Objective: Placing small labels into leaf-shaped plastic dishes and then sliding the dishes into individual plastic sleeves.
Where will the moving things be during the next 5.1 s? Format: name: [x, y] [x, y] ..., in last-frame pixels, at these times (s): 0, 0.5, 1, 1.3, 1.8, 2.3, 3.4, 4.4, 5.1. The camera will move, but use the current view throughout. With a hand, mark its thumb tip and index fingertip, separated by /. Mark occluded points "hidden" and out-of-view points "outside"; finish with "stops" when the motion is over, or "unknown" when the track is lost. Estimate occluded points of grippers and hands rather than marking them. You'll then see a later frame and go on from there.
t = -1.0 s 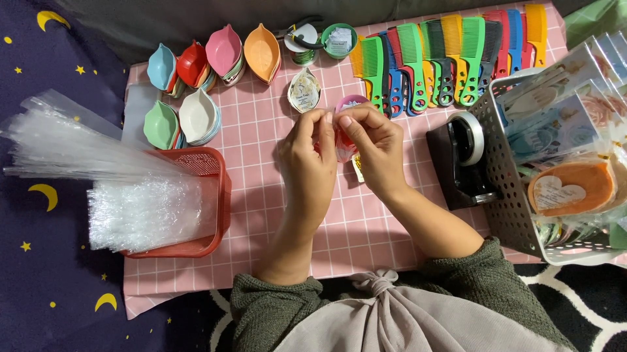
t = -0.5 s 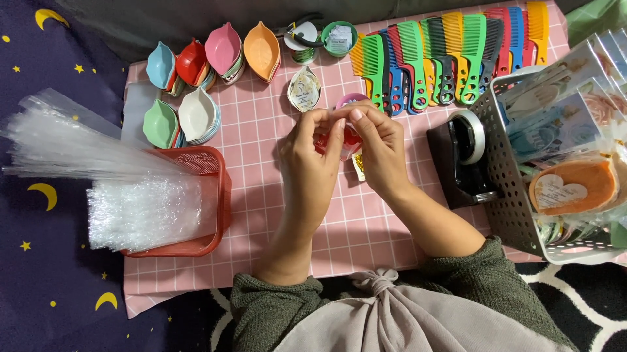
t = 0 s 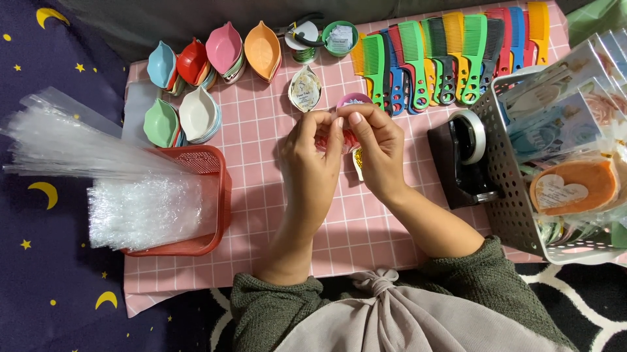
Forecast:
red leaf-shaped dish in clear plastic sleeve: [336, 141] [337, 140] [337, 140] [335, 140] [336, 143] [354, 136] [327, 157] [314, 162] [309, 162]
left hand: [339, 120]/[333, 124] [333, 114]/[333, 118] [340, 120]/[335, 118] [342, 123]/[335, 119] [322, 117]/[323, 115] [338, 115]/[338, 114] [316, 126]/[327, 124] [298, 129]/[315, 132] [292, 128]/[308, 131]
right hand: [353, 116]/[336, 113] [350, 118]/[342, 112] [347, 117]/[339, 111] [347, 120]/[339, 113] [338, 123]/[331, 115] [331, 124]/[336, 123] [335, 127]/[327, 117] [296, 201]/[300, 160] [308, 183]/[298, 166]

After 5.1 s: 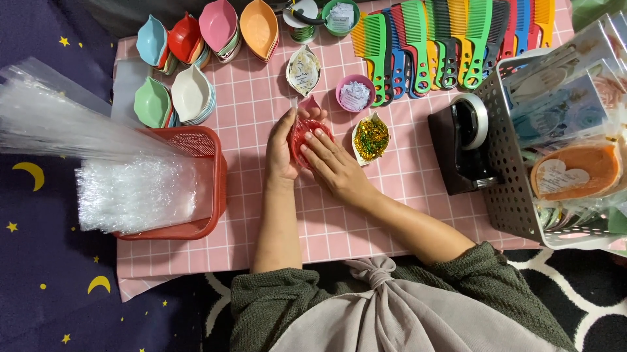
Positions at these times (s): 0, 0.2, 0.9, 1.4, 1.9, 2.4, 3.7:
red leaf-shaped dish in clear plastic sleeve: [309, 143] [305, 142] [305, 144] [309, 145] [314, 146] [317, 148] [329, 161]
left hand: [292, 107]/[308, 111] [285, 109]/[300, 112] [279, 108]/[296, 110] [285, 108]/[302, 111] [294, 109]/[309, 114] [300, 111]/[315, 117] [333, 121]/[343, 128]
right hand: [307, 165]/[298, 146] [317, 165]/[301, 151] [368, 141]/[366, 140] [365, 150]/[366, 144] [376, 133]/[370, 127] [379, 131]/[374, 128] [371, 136]/[370, 137]

